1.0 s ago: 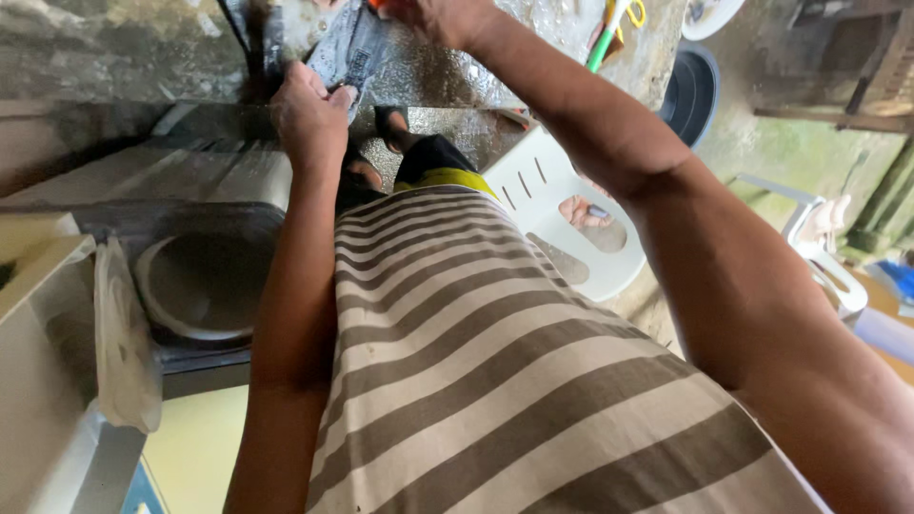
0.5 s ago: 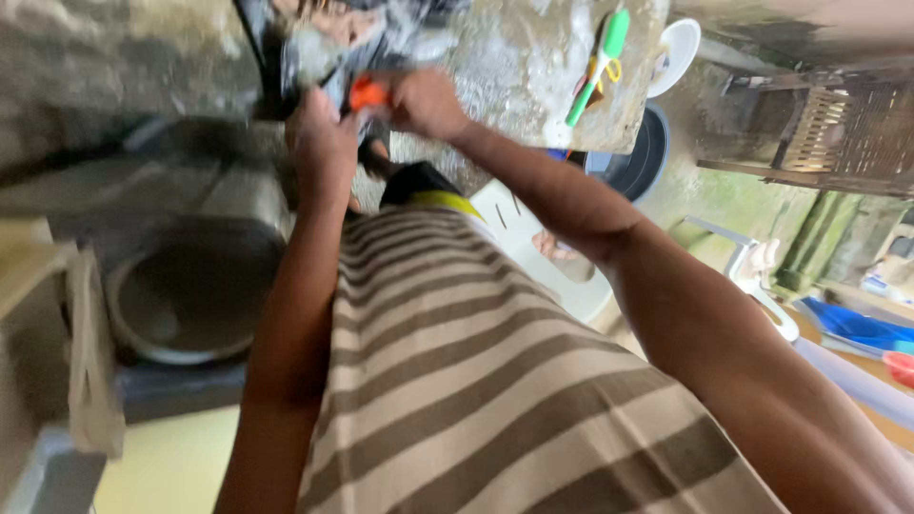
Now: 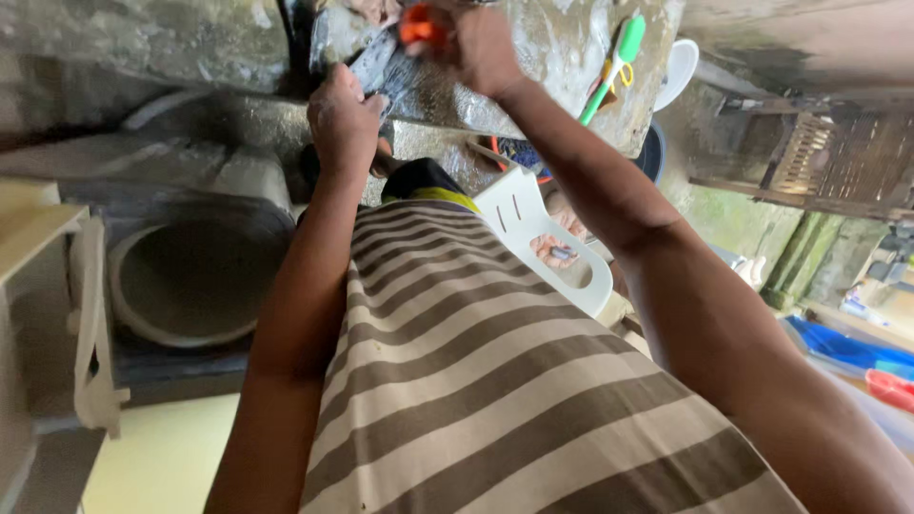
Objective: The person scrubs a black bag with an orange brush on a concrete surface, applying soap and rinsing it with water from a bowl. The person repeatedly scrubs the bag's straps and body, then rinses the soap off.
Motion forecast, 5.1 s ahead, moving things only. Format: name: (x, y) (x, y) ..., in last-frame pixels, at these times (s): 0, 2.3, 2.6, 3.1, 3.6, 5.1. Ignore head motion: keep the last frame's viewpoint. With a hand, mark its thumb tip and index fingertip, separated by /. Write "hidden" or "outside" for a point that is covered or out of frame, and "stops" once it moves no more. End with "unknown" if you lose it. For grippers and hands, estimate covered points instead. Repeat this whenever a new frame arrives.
black bag with straps: (357, 31) (365, 22) (373, 30) (398, 35) (388, 27) (395, 43)
orange scrub brush: (420, 29) hidden (419, 41) (511, 34) (450, 122) (465, 46)
left hand: (378, 94)/(352, 84) (373, 121)/(343, 127) (379, 102)/(356, 105) (411, 116)/(391, 106) (414, 158)/(401, 162) (425, 146)/(417, 145)
right hand: (403, 53)/(408, 26) outside (412, 65)/(419, 38) (505, 54)/(523, 52) (450, 148)/(448, 130) (456, 95)/(451, 79)

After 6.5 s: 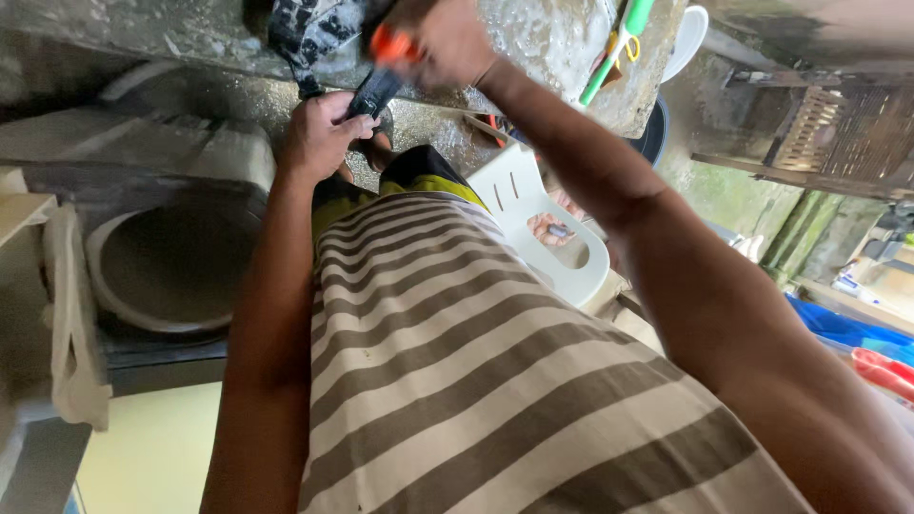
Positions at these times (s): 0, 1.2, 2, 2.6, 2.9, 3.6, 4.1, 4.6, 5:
black bag with straps: (326, 29) (349, 20) (320, 22) (315, 12) (315, 17) (308, 21) (299, 15) (299, 13) (275, 14)
orange scrub brush: (396, 46) (457, 20) (377, 68) (417, 9) (481, 40) (355, 76) (411, 19) (472, 61) (354, 94)
left hand: (363, 122)/(369, 109) (378, 141)/(361, 140) (360, 166)/(357, 177) (360, 158)/(353, 135) (374, 94)/(367, 115) (335, 132)/(346, 153) (344, 139)/(352, 147) (371, 106)/(394, 111) (369, 128)/(355, 133)
right hand: (377, 69)/(379, 48) (437, 48)/(438, 24) (383, 93)/(387, 59) outside/(424, 15) (492, 14)/(486, 23) (361, 91)/(377, 70) (414, 25)/(418, 7) (480, 33)/(468, 41) (362, 117)/(363, 73)

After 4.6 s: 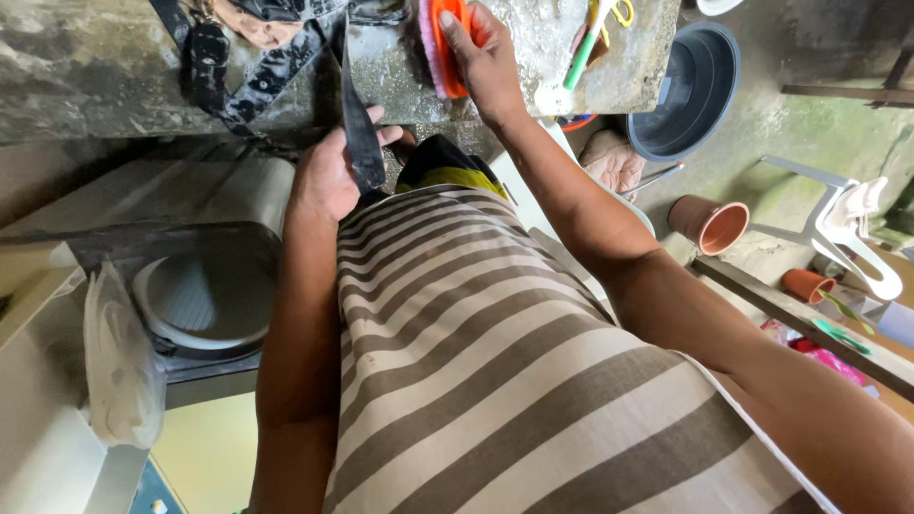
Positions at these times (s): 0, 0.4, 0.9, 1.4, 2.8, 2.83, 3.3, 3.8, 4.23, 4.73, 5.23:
black bag with straps: (269, 36) (253, 41) (264, 49) (256, 6) (243, 4) (246, 5) outside outside outside outside outside
orange scrub brush: (446, 46) (321, 106) (342, 34) (456, 51) outside outside outside outside (487, 17) hidden hidden
left hand: (351, 112)/(377, 113) (358, 134)/(349, 140) (362, 142)/(354, 158) (321, 111)/(311, 89) outside outside (409, 22)/outside (228, 69)/(183, 21) (112, 6)/outside (14, 70)/outside outside
right hand: (447, 14)/(439, 25) (330, 128)/(328, 84) (348, 72)/(375, 66) (451, 37)/(453, 42) outside outside outside outside outside unknown

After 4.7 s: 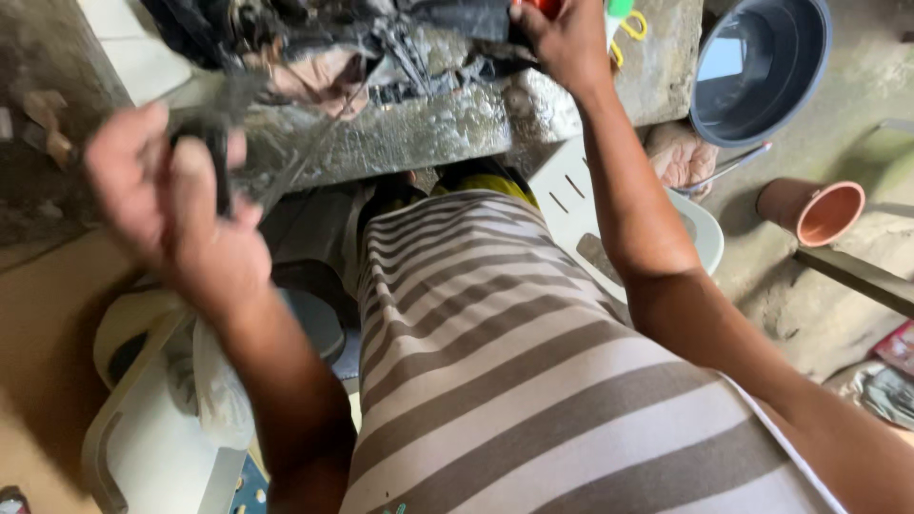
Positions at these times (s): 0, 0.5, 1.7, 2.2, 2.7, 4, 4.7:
black bag with straps: (343, 43) (305, 37) (348, 43) (325, 37) (311, 34) (299, 45) (345, 58)
orange scrub brush: hidden hidden outside hidden hidden (538, 28) (486, 20)
left hand: (157, 165)/(128, 138) (131, 114)/(114, 94) (105, 104)/outside unknown

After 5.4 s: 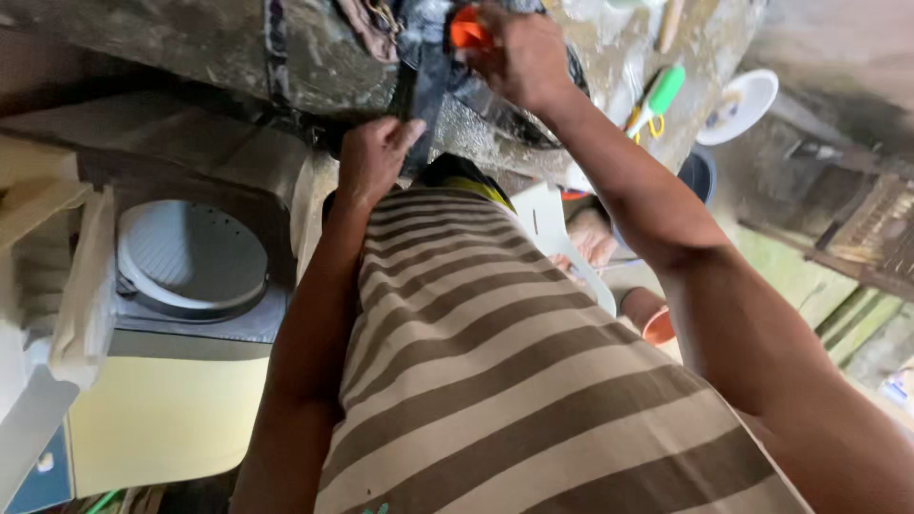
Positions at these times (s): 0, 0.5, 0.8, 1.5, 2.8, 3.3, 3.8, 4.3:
black bag with straps: (421, 31) (430, 13) (387, 32) (402, 59) outside outside outside outside
orange scrub brush: (468, 30) (339, 51) (240, 180) hidden hidden (232, 48) (368, 86) (493, 73)
left hand: (399, 125)/(383, 137) (273, 134)/(281, 150) (278, 178)/(290, 181) (285, 187)/(297, 194) (274, 192)/(291, 188) (200, 194)/(210, 154) outside (330, 97)/(304, 52)
right hand: (441, 58)/(453, 32) (333, 59)/(336, 43) (241, 180)/(229, 153) (212, 97)/(195, 68) unknown

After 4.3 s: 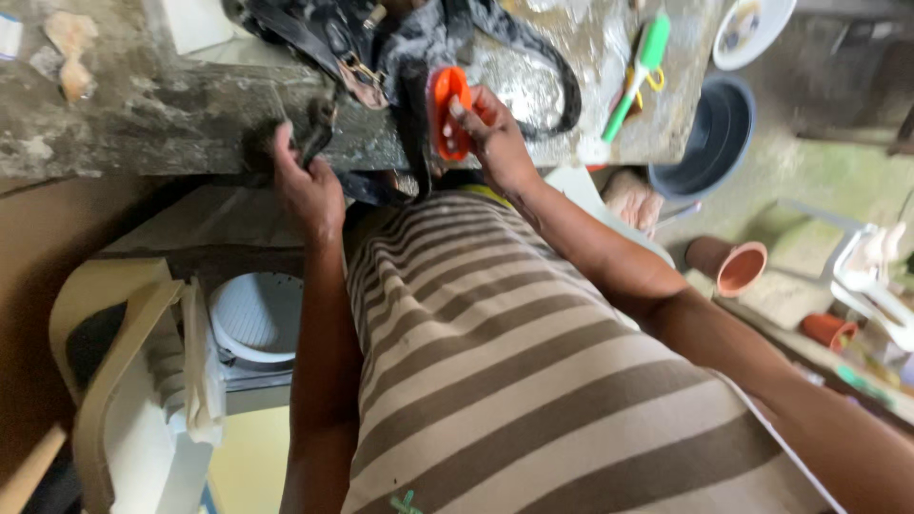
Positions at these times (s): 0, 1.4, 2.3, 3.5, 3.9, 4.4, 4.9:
black bag with straps: (386, 43) (379, 79) (382, 62) (381, 64) (393, 67) (386, 84) (406, 71)
orange scrub brush: (450, 111) hidden (246, 168) hidden (247, 122) (278, 228) (313, 110)
left hand: (317, 158)/(289, 125) (271, 210)/(282, 200) (285, 201)/(285, 198) (296, 213)/(292, 199) (310, 221)/(319, 220) (328, 235)/(330, 228) (297, 200)/(314, 212)
right hand: (459, 109)/(457, 114) (312, 126)/(297, 108) (249, 195)/(240, 177) (275, 134)/(271, 126) (254, 173)/(242, 147) (270, 205)/(253, 186) (301, 83)/(311, 89)

